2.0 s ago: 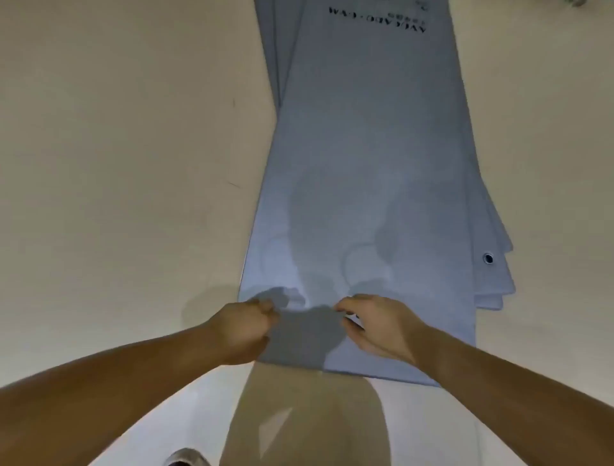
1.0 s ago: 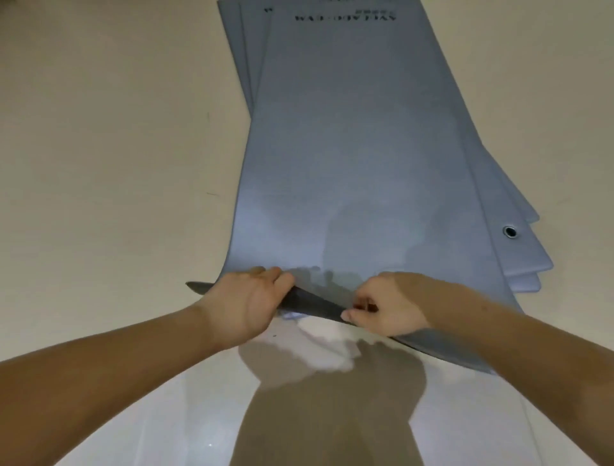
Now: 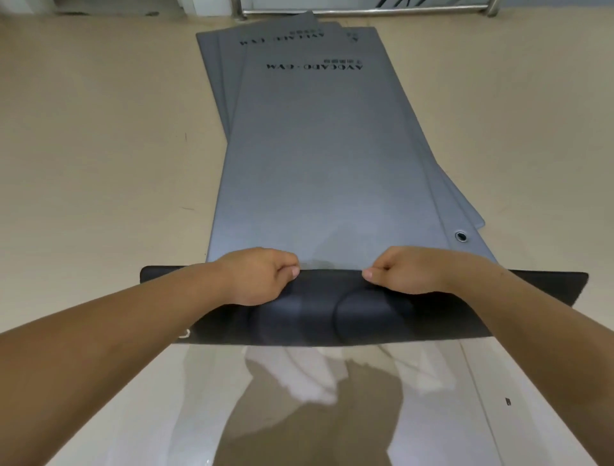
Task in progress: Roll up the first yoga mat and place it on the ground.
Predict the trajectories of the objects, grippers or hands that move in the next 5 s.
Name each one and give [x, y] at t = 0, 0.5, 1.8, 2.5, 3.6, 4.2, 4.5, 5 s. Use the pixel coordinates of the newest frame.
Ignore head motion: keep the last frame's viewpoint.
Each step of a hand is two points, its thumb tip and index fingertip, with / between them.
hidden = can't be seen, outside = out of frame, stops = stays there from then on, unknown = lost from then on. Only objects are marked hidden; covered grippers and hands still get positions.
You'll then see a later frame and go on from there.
grey yoga mat with black underside: [331, 207] [326, 215] [323, 243] [327, 244] [326, 238] [318, 268] [315, 265] [315, 246]
left hand: [294, 266]/[287, 281] [306, 341]/[318, 267] [288, 360]/[315, 318] [288, 353]/[316, 298] [282, 330]/[300, 261] [273, 355]/[297, 312] [282, 388]/[296, 311] [270, 318]/[294, 266]
right hand: [363, 268]/[385, 290] [346, 248]/[359, 245] [364, 355]/[346, 316] [355, 310]/[362, 300] [345, 317]/[336, 248] [361, 357]/[336, 307] [352, 330]/[331, 280] [325, 331]/[322, 259]

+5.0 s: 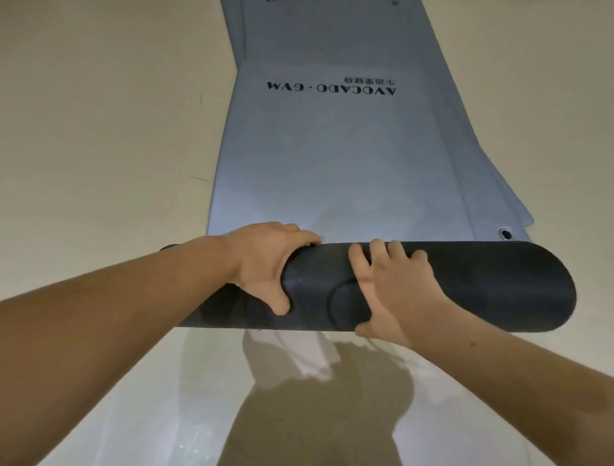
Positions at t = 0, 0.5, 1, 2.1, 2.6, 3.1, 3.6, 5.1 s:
grey yoga mat with black underside: [345, 231] [344, 217] [341, 211] [325, 258] [325, 279] [322, 251] [320, 245] [361, 282]
left hand: [292, 312]/[321, 252] [296, 303]/[302, 214] [286, 286]/[298, 217] [281, 339]/[298, 251] [279, 337]/[306, 267] [283, 328]/[281, 234] [275, 302]/[285, 241] [299, 317]/[304, 269]
right hand: [354, 332]/[355, 247] [346, 260]/[354, 212] [368, 296]/[364, 225] [332, 312]/[328, 244] [353, 345]/[335, 265] [329, 258]/[332, 226] [337, 305]/[331, 227] [368, 309]/[356, 236]

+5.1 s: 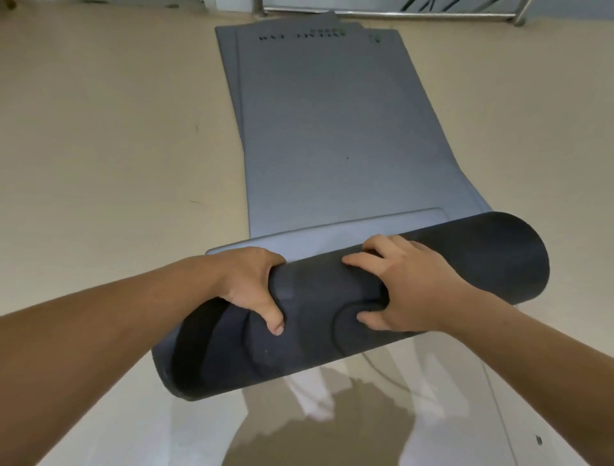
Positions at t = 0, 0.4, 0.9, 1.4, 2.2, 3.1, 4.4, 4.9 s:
grey yoga mat with black underside: [345, 298] [340, 274] [337, 247] [320, 238] [310, 250] [194, 238] outside outside
left hand: [286, 332]/[292, 286] [280, 352]/[271, 266] [252, 310]/[264, 227] [295, 297]/[261, 245] [255, 311]/[247, 274] [176, 335]/[162, 295] outside outside
right hand: [352, 323]/[340, 253] [332, 287]/[326, 220] [299, 291]/[322, 231] [318, 271]/[365, 219] [284, 317]/[308, 263] [169, 292]/[204, 231] outside/[61, 257] outside

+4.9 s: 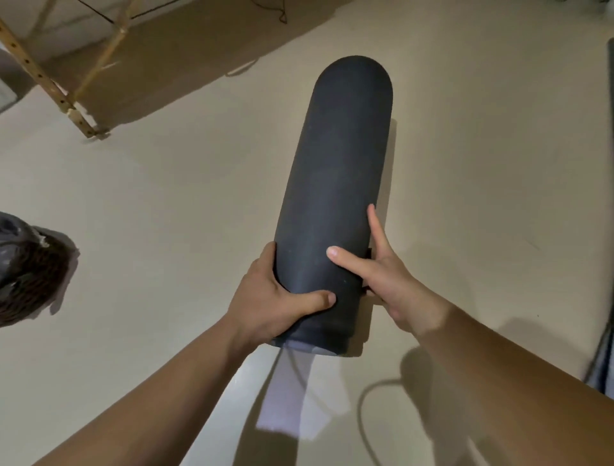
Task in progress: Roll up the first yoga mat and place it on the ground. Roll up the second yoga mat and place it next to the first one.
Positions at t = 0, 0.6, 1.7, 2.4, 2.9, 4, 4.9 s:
grey yoga mat with black underside: [334, 197] [410, 215] [310, 170] [302, 162] [306, 164] outside outside
grey yoga mat with black underside: [607, 375] [607, 375] [607, 375] [607, 375] [607, 375] [607, 375] outside
left hand: [335, 297]/[302, 252] [386, 310]/[347, 249] [292, 240]/[266, 206] [272, 234]/[261, 202] [285, 226]/[271, 195] outside outside
right hand: [327, 245]/[372, 200] [369, 258]/[417, 213] [295, 209]/[316, 169] [269, 224]/[279, 191] [301, 218]/[305, 186] outside outside

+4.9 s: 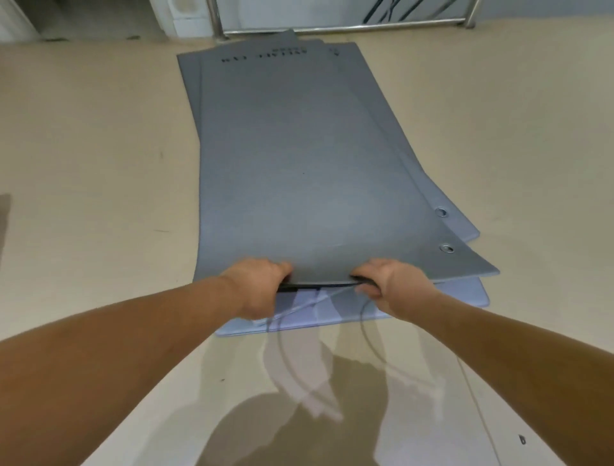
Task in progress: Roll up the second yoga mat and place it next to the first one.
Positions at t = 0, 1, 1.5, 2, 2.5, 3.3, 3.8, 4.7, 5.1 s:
grey yoga mat with black underside: [312, 173] [283, 225] [284, 222] [277, 230] [277, 237] [278, 220] [266, 252] [260, 241] [262, 260]
left hand: [270, 293]/[281, 282] [275, 404]/[275, 310] [259, 367]/[279, 285] [239, 368]/[267, 319] [233, 325]/[239, 274] [252, 323]/[257, 258] [238, 329]/[252, 270] [228, 334]/[245, 278] [228, 293]/[228, 243]
right hand: [359, 286]/[355, 276] [318, 266]/[332, 265] [339, 354]/[323, 274] [351, 356]/[322, 302] [314, 310]/[309, 260] [312, 310]/[299, 239] [313, 331]/[290, 279] [303, 323]/[283, 263] [294, 285]/[290, 244]

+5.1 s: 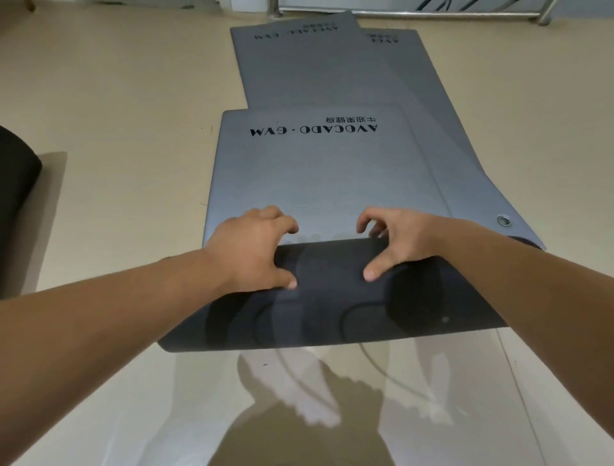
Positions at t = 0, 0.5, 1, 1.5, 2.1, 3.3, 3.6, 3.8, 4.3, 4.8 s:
grey yoga mat with black underside: [331, 250] [331, 229] [330, 238] [326, 282] [326, 251] [321, 309] [321, 298] [317, 290] [316, 250] [310, 236]
left hand: [296, 280]/[296, 227] [304, 315]/[302, 232] [298, 315]/[307, 255] [287, 307]/[295, 245] [291, 317]/[292, 245] [271, 343]/[292, 288] [264, 301]/[271, 237] [263, 270]/[266, 226] [265, 292]/[271, 209] [254, 284]/[260, 197]
right hand: [365, 280]/[358, 236] [342, 295]/[340, 230] [355, 307]/[336, 240] [355, 295]/[338, 245] [334, 304]/[339, 237] [374, 343]/[331, 273] [337, 335]/[316, 258] [319, 326]/[308, 244] [292, 243]/[303, 208] [315, 260]/[319, 224]

